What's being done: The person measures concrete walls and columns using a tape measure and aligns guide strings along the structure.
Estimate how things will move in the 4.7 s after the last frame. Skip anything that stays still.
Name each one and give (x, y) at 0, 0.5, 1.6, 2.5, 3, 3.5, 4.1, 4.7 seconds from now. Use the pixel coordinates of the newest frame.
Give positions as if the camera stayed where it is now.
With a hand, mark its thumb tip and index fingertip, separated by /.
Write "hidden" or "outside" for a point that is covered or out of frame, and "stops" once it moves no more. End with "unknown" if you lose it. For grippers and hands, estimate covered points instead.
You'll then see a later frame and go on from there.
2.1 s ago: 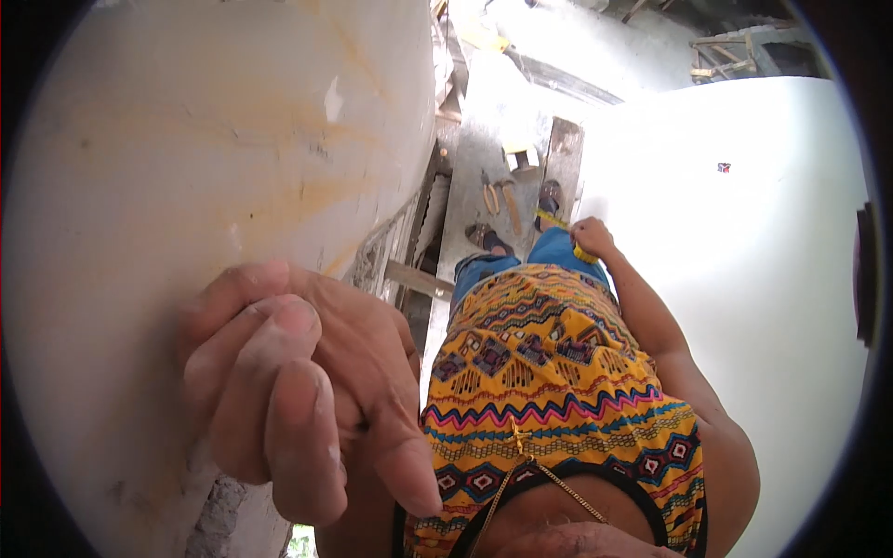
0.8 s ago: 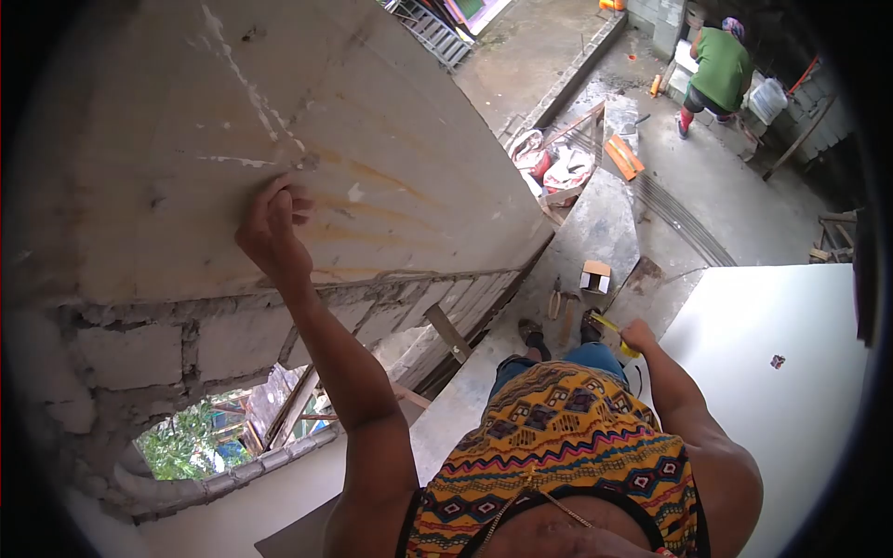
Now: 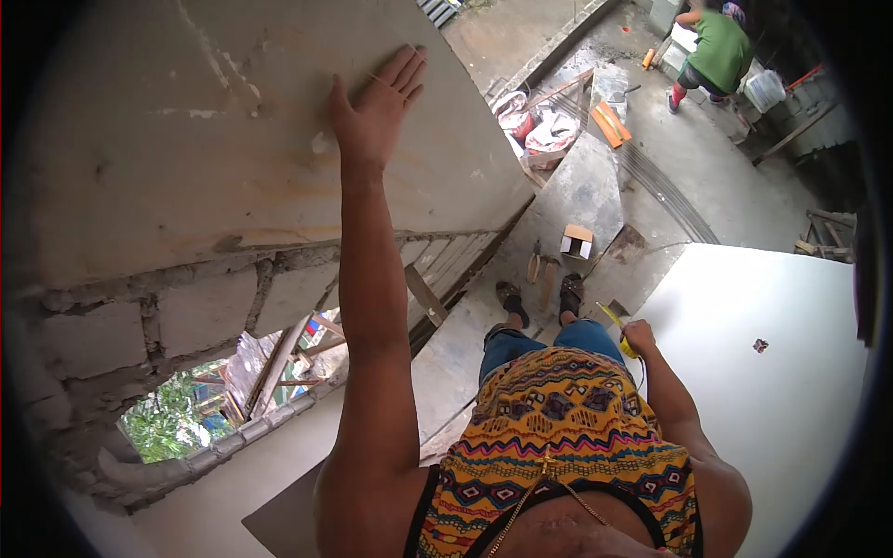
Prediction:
yellow tape measure: (628, 346) (625, 344) (535, 307) (480, 319) (458, 310) (493, 386) (505, 382) (501, 380)
left hand: (335, 73)/(411, 48) (382, 131)/(436, 107) (473, 331)/(483, 326) (453, 305)/(467, 306) (435, 277)/(451, 290) (486, 372)/(484, 372) (487, 367)/(498, 371) (487, 366)/(491, 367)
right hand: (622, 327)/(623, 335) (615, 322)/(618, 335) (518, 297)/(518, 301) (510, 288)/(503, 282) unknown

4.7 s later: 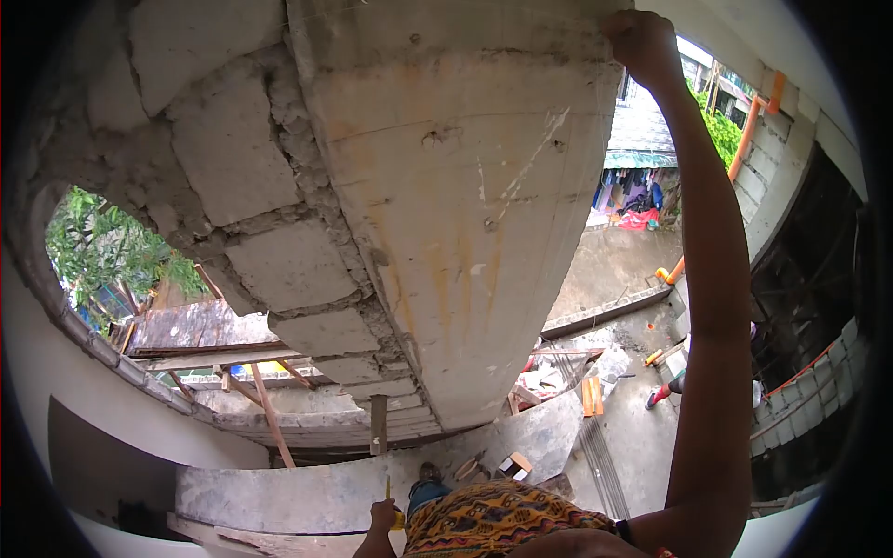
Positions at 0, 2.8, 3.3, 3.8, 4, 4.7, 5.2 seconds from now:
yellow tape measure: (398, 520) hidden hidden (388, 538) (385, 527) (406, 486) (506, 431)

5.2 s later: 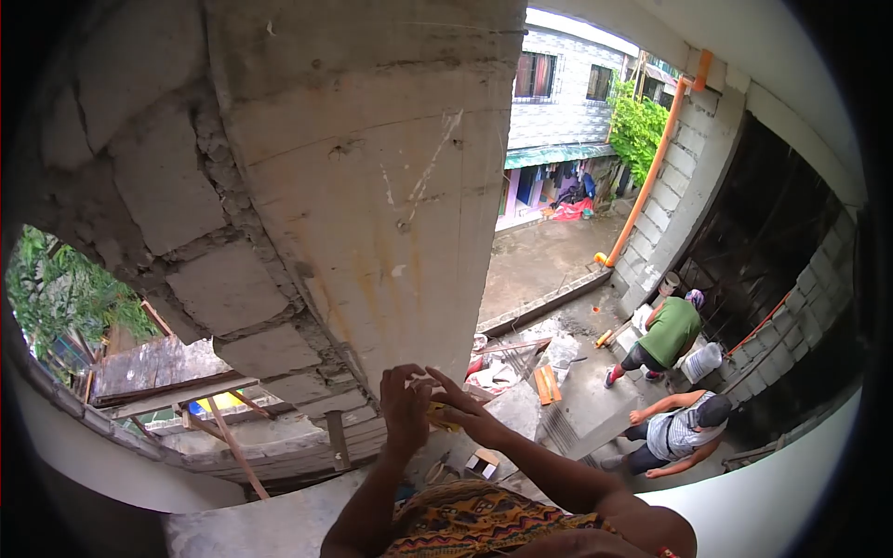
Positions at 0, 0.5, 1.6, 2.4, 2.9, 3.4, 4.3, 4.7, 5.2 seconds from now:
yellow tape measure: (441, 416) (491, 259) (481, 30) (488, 52) hidden hidden hidden hidden hidden
left hand: (423, 385)/(426, 381) (418, 282)/(429, 245) (332, 228)/(338, 224) (335, 234)/(334, 231) (303, 237)/(293, 241) (342, 505)/(340, 508) (282, 290)/(281, 283) (328, 179)/(325, 159) (323, 193)/(318, 177)
right hand: (438, 412)/(429, 377) (514, 278)/(515, 284) (507, 25)/(539, 19) (524, 49)/(554, 42) (439, 388)/(438, 393) (469, 447)/(476, 450) (498, 481)/(498, 484) (510, 498)/(518, 498) (482, 353)/(480, 351)

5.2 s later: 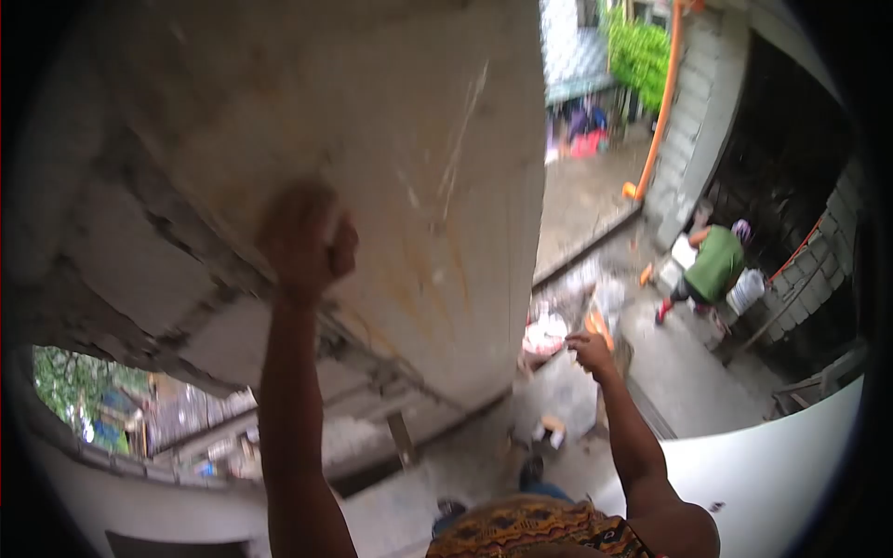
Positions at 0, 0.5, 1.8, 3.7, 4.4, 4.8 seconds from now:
yellow tape measure: hidden hidden hidden hidden (501, 398) (462, 418)
thin guide string: hidden hidden hidden hidden (405, 458) (350, 543)
small wooden string block: hidden hidden hidden hidden (441, 432) (354, 552)
left hand: (342, 213)/(328, 192) outside outside unknown
right hand: (572, 344)/(568, 341) (580, 7)/(570, 6) outside unknown

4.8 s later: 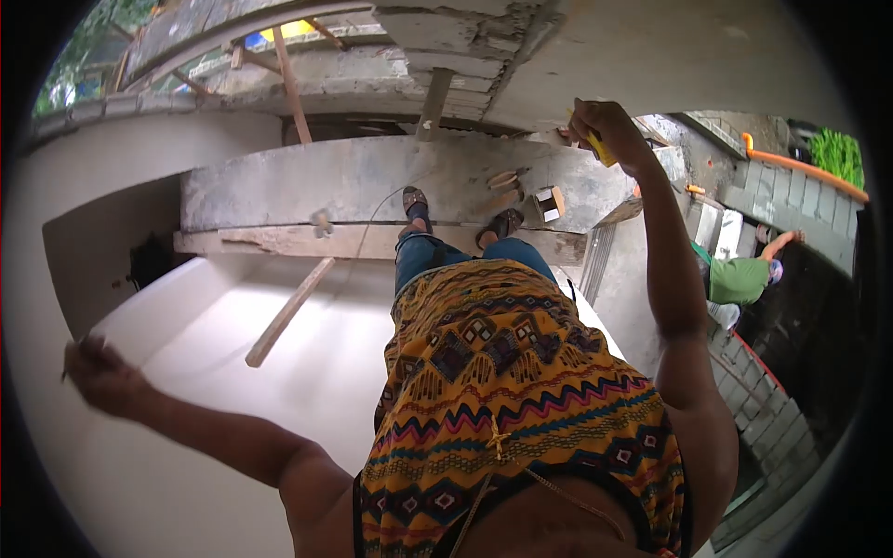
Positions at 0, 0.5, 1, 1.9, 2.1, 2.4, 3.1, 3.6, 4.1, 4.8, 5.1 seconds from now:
yellow tape measure: (600, 146) (473, 138) (292, 175) (202, 13) (280, 76) (400, 105) (222, 60) hidden hidden hidden hidden
thin guide string: (366, 230) (181, 260) (294, 217) (210, 173) (256, 122) (316, 129) (190, 156) (150, 243) (160, 103) (103, 236) (139, 228)
brass plumb bob: hidden hidden hidden hidden hidden hidden hidden (254, 161) (185, 188) (140, 218) (152, 218)
small wooden string block: (322, 223) hidden hidden (314, 191) (299, 195) (311, 206) (312, 208) (311, 195) hidden hidden hidden
left hand: (88, 339)/(78, 342) (133, 293)/(138, 287) (178, 262)/(180, 257) (230, 213)/(236, 220) (224, 219)/(230, 226) (240, 219)/(246, 227) (211, 229)/(219, 234) (128, 242)/(136, 239) (166, 147)/(178, 141) (80, 223)/(83, 223) unknown
right hand: (577, 104)/(590, 135) (409, 131)/(444, 142) (228, 191)/(276, 187) (149, 2)/(162, 15) (242, 33)/(268, 61) (380, 64)/(390, 85) (163, 45)/(190, 62) unknown

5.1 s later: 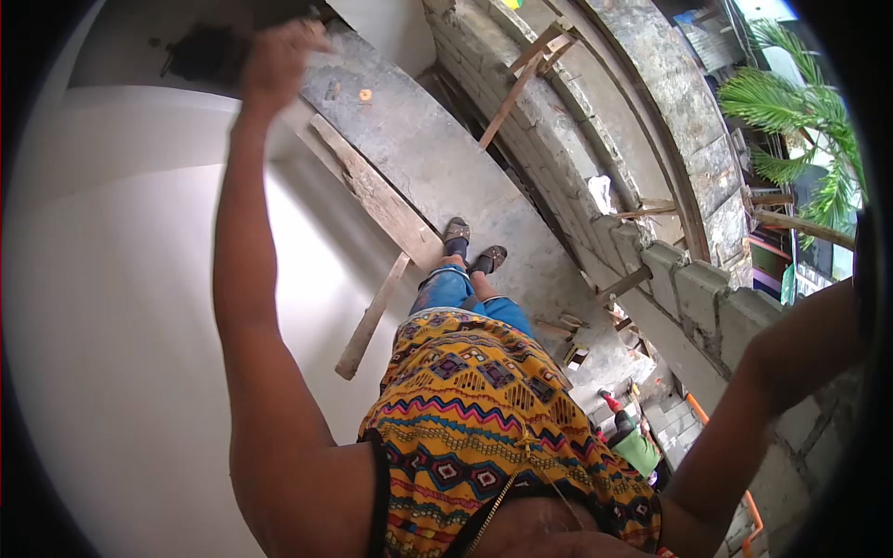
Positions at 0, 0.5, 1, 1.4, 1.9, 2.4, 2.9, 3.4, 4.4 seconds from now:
yellow tape measure: hidden (701, 262) (572, 318) (568, 294) (618, 115) (652, 65) stops
thin guide string: (361, 103) (406, 163) (385, 180) (335, 149) (361, 161) (370, 180) (441, 166) (455, 180) (498, 202)
brass plumb bob: (407, 116) (347, 102) (361, 88) stops
small wooden string block: hidden (363, 161) (413, 179) (413, 179) (413, 179) (413, 179) (413, 179) (413, 179) hidden

